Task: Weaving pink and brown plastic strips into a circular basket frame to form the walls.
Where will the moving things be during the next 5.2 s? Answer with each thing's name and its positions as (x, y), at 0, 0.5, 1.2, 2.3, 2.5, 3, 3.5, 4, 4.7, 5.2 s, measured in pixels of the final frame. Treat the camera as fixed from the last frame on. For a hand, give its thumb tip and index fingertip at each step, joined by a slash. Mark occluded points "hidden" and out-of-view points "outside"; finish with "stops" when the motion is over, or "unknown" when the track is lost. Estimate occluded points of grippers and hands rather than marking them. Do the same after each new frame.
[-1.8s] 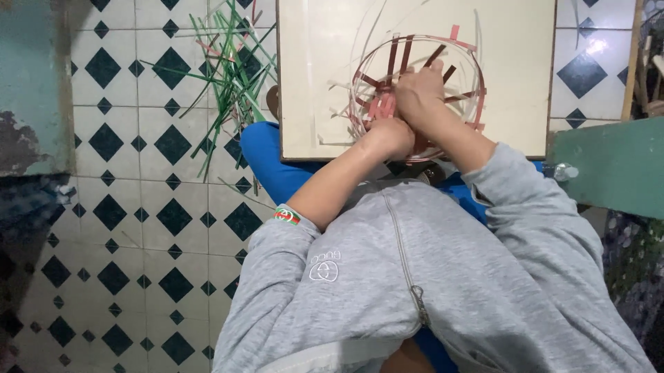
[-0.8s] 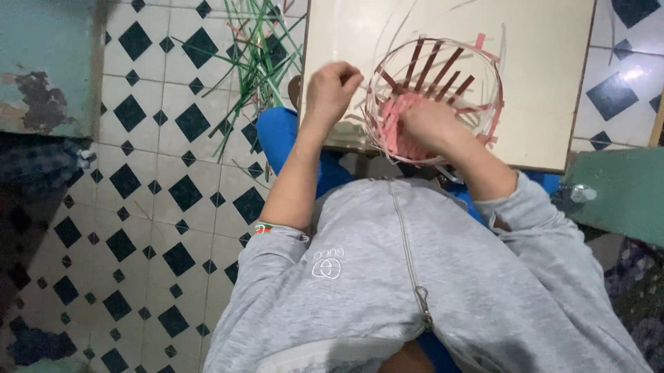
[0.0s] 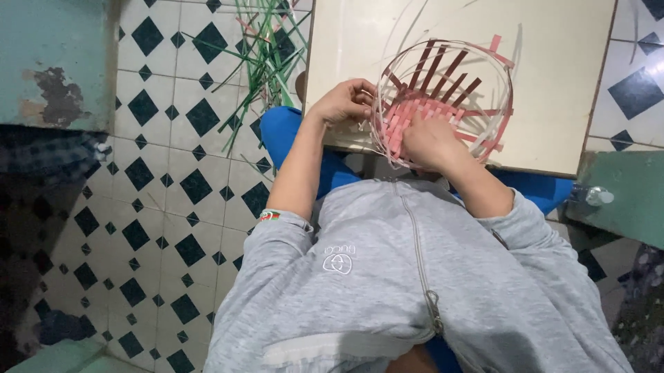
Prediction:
left hand: (373, 117)/(378, 94) (378, 113)/(377, 94) (424, 88)/(433, 81) (458, 35)/(465, 41) (459, 31)/(469, 43) (460, 48)/(479, 62) (474, 59)/(484, 60) (462, 68)/(503, 50) (458, 71)/(483, 78) (468, 76)/(518, 63)
right hand: (411, 144)/(415, 139) (412, 145)/(415, 142) (409, 155)/(412, 147) (421, 146)/(420, 146) (417, 147)/(417, 147) (412, 155)/(422, 158) (411, 155)/(421, 157) (412, 153)/(415, 148) (418, 156)/(418, 160) (417, 153)/(415, 152)

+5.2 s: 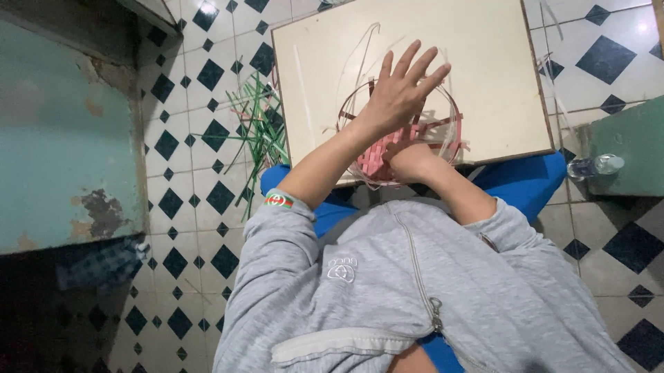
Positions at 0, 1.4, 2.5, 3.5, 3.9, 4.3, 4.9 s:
left hand: (413, 89)/(445, 66) (418, 131)/(429, 111) (418, 120)/(422, 106) (388, 108)/(401, 97) (382, 102)/(395, 92) (385, 96)/(398, 89) (397, 105)/(393, 100)
right hand: (395, 166)/(394, 166) (377, 166)/(388, 159) (373, 167)/(390, 169) (395, 172)/(391, 171) (385, 173)/(390, 169) stops

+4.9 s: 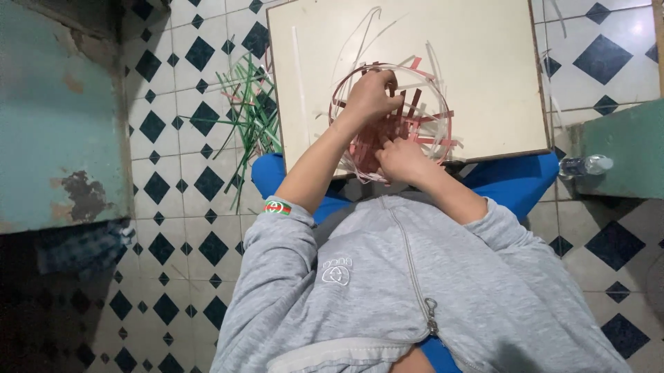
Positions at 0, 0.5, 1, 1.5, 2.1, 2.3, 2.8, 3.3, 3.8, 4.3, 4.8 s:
left hand: (396, 96)/(393, 91) (403, 95)/(393, 89) (398, 91)/(395, 88) (400, 90)/(397, 89) (392, 106)/(393, 85) (392, 106)/(392, 95) (424, 113)/(426, 106) (432, 125)/(431, 113) (425, 114)/(423, 106) (428, 117)/(421, 101) (428, 116)/(424, 107)
right hand: (379, 168)/(383, 158) (380, 168)/(385, 158) (380, 172)/(386, 159) (380, 172)/(387, 159) (379, 171)/(386, 159) (381, 170)/(390, 161) (376, 167)/(380, 158) (378, 162)/(382, 159) (370, 156)/(376, 164) (389, 165)/(398, 168) (388, 166)/(396, 164)

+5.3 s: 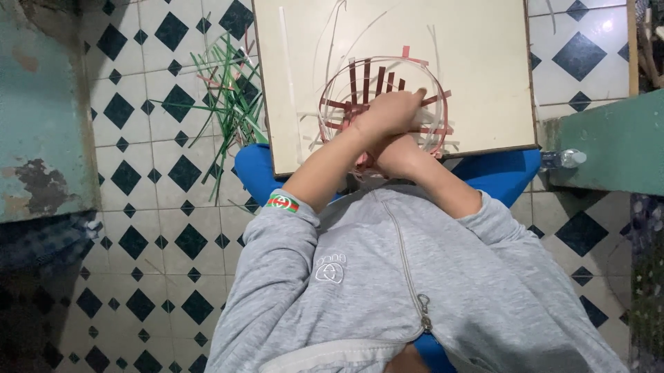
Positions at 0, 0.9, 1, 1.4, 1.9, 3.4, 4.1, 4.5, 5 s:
pink and brown woven basket frame: (382, 118) (399, 146) (397, 143) (380, 91) (370, 82) (384, 104) stops
left hand: (413, 124)/(421, 93) (348, 130)/(337, 105) (352, 132)/(346, 108) (336, 104)/(311, 79) (357, 84)/(374, 83) (357, 61)/(355, 43) (363, 47)/(368, 36) (355, 47)/(363, 32) (357, 59)/(370, 52)
right hand: (373, 155)/(380, 155) (472, 146)/(474, 129) (459, 145)/(457, 123) (438, 80)/(459, 45) (449, 80)/(465, 44) (380, 51)/(373, 50) (372, 32)/(378, 32) (369, 31)/(375, 32) (370, 28)/(368, 29)

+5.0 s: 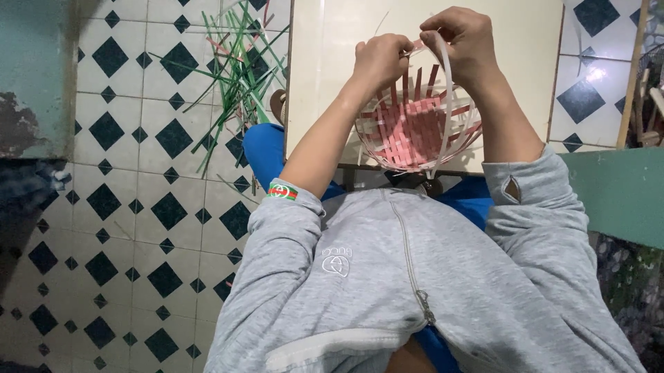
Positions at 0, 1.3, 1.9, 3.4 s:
pink and brown woven basket frame: (416, 112) (422, 115) (410, 126) (415, 106)
left hand: (398, 60)/(412, 56) (393, 52)/(421, 42) (381, 141)/(391, 128) (385, 114)/(415, 97)
right hand: (425, 32)/(422, 33) (489, 58)/(483, 54) (508, 103)/(507, 92) (485, 104)/(489, 95)

